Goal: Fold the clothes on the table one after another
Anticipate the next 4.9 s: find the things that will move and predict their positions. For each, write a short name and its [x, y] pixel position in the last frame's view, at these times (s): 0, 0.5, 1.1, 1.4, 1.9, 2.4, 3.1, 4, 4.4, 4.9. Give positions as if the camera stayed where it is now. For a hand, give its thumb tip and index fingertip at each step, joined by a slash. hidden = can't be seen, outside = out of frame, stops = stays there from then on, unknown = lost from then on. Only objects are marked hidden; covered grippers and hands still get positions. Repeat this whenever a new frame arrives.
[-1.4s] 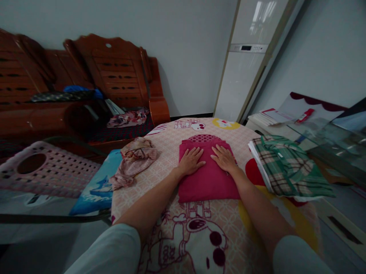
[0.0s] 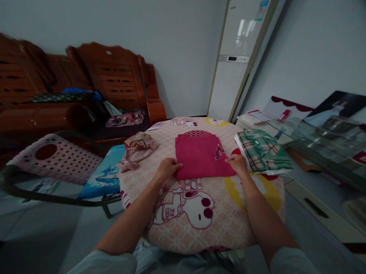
magenta shirt: [201, 155] [202, 155] [201, 156] [202, 156] [201, 156] [201, 156] [201, 161] [201, 157] [204, 157] [205, 162]
right hand: [226, 160]/[228, 162] [226, 157]/[228, 157] [225, 163]/[224, 153] [225, 164]/[222, 157] [225, 165]/[224, 158] [233, 156]/[232, 155] [215, 136]/[217, 132] [215, 135]/[217, 133] [227, 144]/[230, 142] [229, 157]/[231, 155]

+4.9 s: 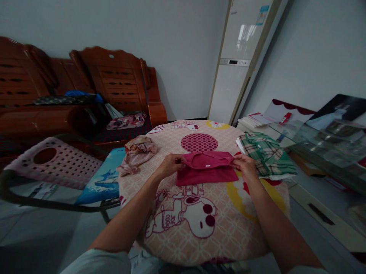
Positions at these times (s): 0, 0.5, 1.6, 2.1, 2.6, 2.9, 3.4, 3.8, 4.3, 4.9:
left hand: [184, 168]/[187, 167] [189, 162]/[188, 166] [211, 173]/[214, 161] [211, 173]/[214, 162] [211, 174]/[215, 163] [212, 173]/[216, 163] [214, 175]/[219, 166] stops
right hand: [232, 162]/[233, 160] [235, 160]/[231, 162] [216, 159]/[210, 154] [215, 159]/[210, 155] [228, 155]/[225, 155] [227, 155]/[226, 159] [227, 155]/[226, 157] [226, 154]/[226, 157] [223, 152]/[224, 157] [225, 153]/[223, 154]

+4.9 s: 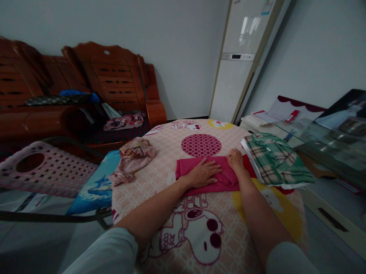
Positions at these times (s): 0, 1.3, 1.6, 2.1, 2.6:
left hand: [219, 181]/[224, 172] [216, 182]/[224, 174] [216, 182]/[225, 177] [218, 183]/[229, 183] [198, 165]/[203, 164]
right hand: [230, 155]/[227, 156] [216, 161]/[208, 157] [214, 162]/[207, 157] [211, 164]/[207, 157] [210, 164]/[207, 157]

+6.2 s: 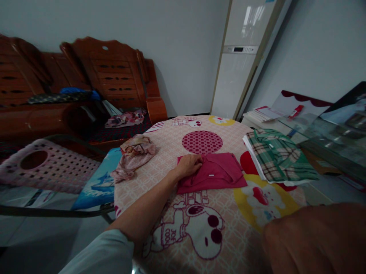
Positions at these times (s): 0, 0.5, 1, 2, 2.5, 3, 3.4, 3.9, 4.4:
left hand: [200, 165]/[202, 163] [200, 165]/[202, 163] [200, 163]/[201, 165] [186, 158]/[184, 158] [187, 159]/[186, 157] [187, 161]/[188, 157] [187, 159]/[188, 156] [187, 161]/[187, 159] [188, 160]/[180, 162]

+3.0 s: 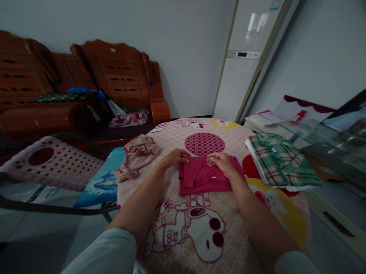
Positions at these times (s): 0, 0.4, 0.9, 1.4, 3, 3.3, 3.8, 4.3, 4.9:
magenta shirt: [210, 174] [209, 175] [210, 175] [210, 175] [247, 152] [279, 145] [278, 156] stops
left hand: [189, 162]/[190, 158] [190, 160]/[190, 158] [189, 163]/[190, 160] [190, 161]/[182, 163] unknown
right hand: [208, 159]/[207, 158] [220, 154]/[216, 153] [227, 160]/[221, 157] [229, 159]/[224, 158] [268, 157]/[265, 149] [302, 156]/[300, 152] [279, 154]/[275, 150] [214, 158]/[211, 155] [213, 157]/[210, 155]

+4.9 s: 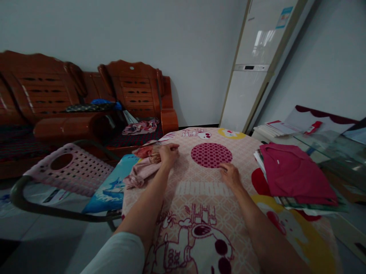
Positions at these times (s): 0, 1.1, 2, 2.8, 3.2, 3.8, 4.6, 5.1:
pale pink floral garment: [148, 161] [196, 165] [211, 171] [201, 166] [198, 173] [200, 176] [210, 166] [210, 166]
left hand: [177, 151]/[180, 147] [184, 152]/[184, 154] [199, 166]/[206, 159] [179, 144]/[177, 142] [184, 148]/[182, 143] [190, 155]/[185, 156] [184, 148]/[183, 145] [191, 169]/[188, 170]
right hand: [221, 169]/[217, 166] [225, 164]/[222, 162] [242, 163]/[242, 163] [230, 165]/[229, 164] [213, 182]/[208, 182] [215, 169]/[214, 167] [263, 162]/[262, 157] [220, 168]/[220, 169]

